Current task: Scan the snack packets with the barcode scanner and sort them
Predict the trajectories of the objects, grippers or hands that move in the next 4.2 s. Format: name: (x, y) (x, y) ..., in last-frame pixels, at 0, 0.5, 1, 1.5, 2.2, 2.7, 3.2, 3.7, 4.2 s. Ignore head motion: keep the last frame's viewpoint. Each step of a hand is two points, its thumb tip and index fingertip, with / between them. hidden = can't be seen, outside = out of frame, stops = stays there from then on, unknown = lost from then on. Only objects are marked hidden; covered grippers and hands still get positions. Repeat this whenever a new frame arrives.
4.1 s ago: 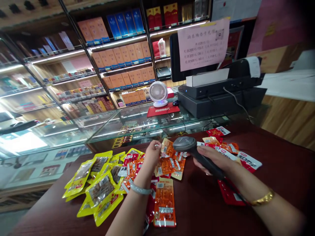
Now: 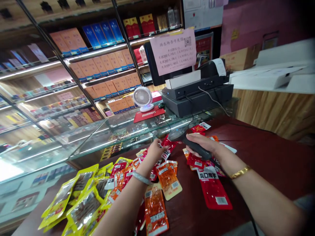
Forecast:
black handheld barcode scanner: (192, 144) (191, 149) (233, 197) (217, 200) outside outside outside outside (214, 225)
large red snack packet: (214, 189) (214, 189) (214, 189) (214, 189) (214, 189) (212, 200) (193, 205) (172, 181) hidden
small red and white snack packet: hidden hidden (197, 153) (189, 153) hidden hidden hidden hidden hidden
right hand: (185, 135)/(185, 145) (187, 144)/(186, 153) (232, 189)/(228, 197) (217, 196)/(211, 199) outside outside/(253, 233) outside outside/(214, 230) (214, 227)/(199, 214)

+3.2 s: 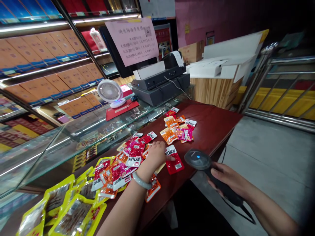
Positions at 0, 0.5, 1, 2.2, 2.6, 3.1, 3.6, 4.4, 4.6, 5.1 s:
black handheld barcode scanner: (209, 172) (195, 174) (187, 168) (176, 158) (187, 162) (203, 159) (197, 156) (187, 152) (190, 150) (193, 146)
large red snack packet: (173, 160) (157, 150) hidden hidden hidden hidden hidden hidden hidden hidden
magenta snack packet: (187, 134) (187, 134) (187, 134) (187, 134) (187, 134) (187, 132) (166, 129) (148, 145) hidden hidden
small orange snack packet: (168, 136) (168, 136) (168, 136) (156, 141) (148, 149) hidden hidden hidden hidden hidden
left hand: (173, 158)/(165, 149) (157, 148)/(150, 142) (141, 141)/(133, 136) (157, 135)/(158, 137) (145, 134)/(145, 132) (186, 142)/(186, 129) (163, 122)/(166, 127) (156, 126)/(154, 130) (172, 123)/(164, 126) (169, 131)/(163, 128)
right hand: (209, 169)/(207, 175) (194, 172)/(188, 172) (186, 167)/(178, 168) (175, 156)/(171, 158) (186, 159)/(181, 161) (203, 158)/(198, 161) (197, 154)/(192, 157) (186, 150)/(181, 152) (189, 147)/(184, 150) (193, 143)/(188, 147)

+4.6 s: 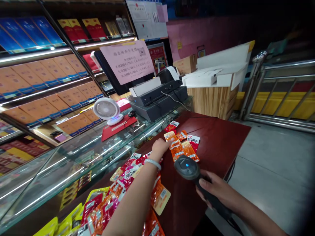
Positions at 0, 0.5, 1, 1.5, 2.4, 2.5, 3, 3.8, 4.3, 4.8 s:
black handheld barcode scanner: (198, 180) (201, 176) (190, 188) (206, 198) (194, 206) (192, 207) (212, 197) (216, 184) (198, 190) (198, 176)
small orange snack packet: (172, 139) (170, 145) (159, 171) (141, 169) hidden hidden hidden hidden hidden hidden
small orange snack packet: (177, 152) (177, 152) (177, 152) (176, 158) (158, 167) (156, 168) (140, 174) (140, 174) hidden hidden
small orange snack packet: (190, 151) (190, 151) (190, 151) (190, 151) (190, 151) (190, 151) (190, 151) (183, 163) (158, 173) (170, 166)
left hand: (173, 140)/(165, 144) (171, 151)/(164, 147) (160, 172)/(152, 168) (168, 159)/(170, 149) unknown
right hand: (197, 179)/(191, 179) (202, 175)/(195, 176) (190, 188)/(186, 190) (205, 198)/(197, 195) (194, 208)/(193, 210) (193, 210)/(191, 212) (212, 198)/(207, 199) (219, 182)/(211, 188) (199, 189)/(190, 187) (199, 174)/(191, 174)

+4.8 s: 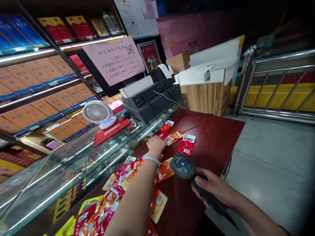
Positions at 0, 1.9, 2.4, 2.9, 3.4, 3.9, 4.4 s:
black handheld barcode scanner: (194, 179) (189, 166) (193, 171) (195, 187) (201, 181) (202, 178) (194, 202)
small red and white snack packet: (166, 138) (156, 173) (156, 173) (156, 173) hidden hidden hidden
small red and white snack packet: (167, 127) (168, 126) (166, 142) (153, 162) hidden hidden hidden
small orange snack packet: (176, 136) (176, 136) (176, 136) (176, 136) (177, 135) (168, 154) (162, 161)
left hand: (169, 137)/(157, 139) (168, 129)/(167, 131) (163, 139)/(167, 141) (147, 156)/(149, 155) (179, 140)/(174, 135) (162, 149)/(164, 154) (156, 157)/(159, 161)
right hand: (194, 177)/(187, 177) (190, 163)/(180, 165) (193, 168)/(187, 173) (195, 185)/(188, 187) (201, 179)/(193, 177) (204, 178)/(198, 182) (193, 201)/(189, 202)

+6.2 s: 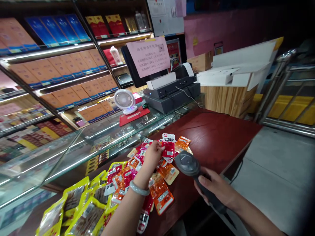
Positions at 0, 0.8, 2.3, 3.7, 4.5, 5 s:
black handheld barcode scanner: (198, 176) (207, 163) (205, 161) (198, 158) (201, 157) (201, 157)
small orange snack packet: (183, 145) hidden (190, 134) (185, 132) stops
small red and white snack packet: (168, 146) (177, 138) (201, 130) stops
small orange snack packet: hidden hidden hidden (178, 139) (155, 151) (155, 151)
left hand: (163, 148)/(161, 148) (172, 138)/(171, 139) (184, 137)/(184, 131) (182, 145)/(182, 133) (183, 154)/(179, 145) (184, 163)/(182, 151)
right hand: (197, 177)/(192, 177) (209, 161)/(203, 166) (205, 158)/(201, 163) (201, 155)/(192, 156) (204, 153)/(193, 155) (204, 153)/(194, 156)

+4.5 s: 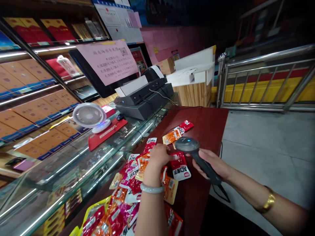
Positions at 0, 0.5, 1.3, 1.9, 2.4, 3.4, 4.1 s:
black handheld barcode scanner: (196, 156) (196, 155) (204, 154) (209, 160) (195, 146) (192, 150) (193, 150)
small red and white snack packet: (180, 166) (180, 166) (184, 155) (179, 151) (179, 145) (192, 137) (192, 137)
left hand: (176, 158)/(170, 150) (181, 168)/(175, 155) (184, 167)/(174, 155) (179, 156)/(173, 150) (175, 145)/(173, 140) unknown
right hand: (198, 151)/(188, 156) (198, 151)/(189, 157) (206, 149)/(199, 156) (212, 156)/(202, 162) (196, 141)/(188, 148) (193, 146)/(187, 153) (193, 146)/(187, 152)

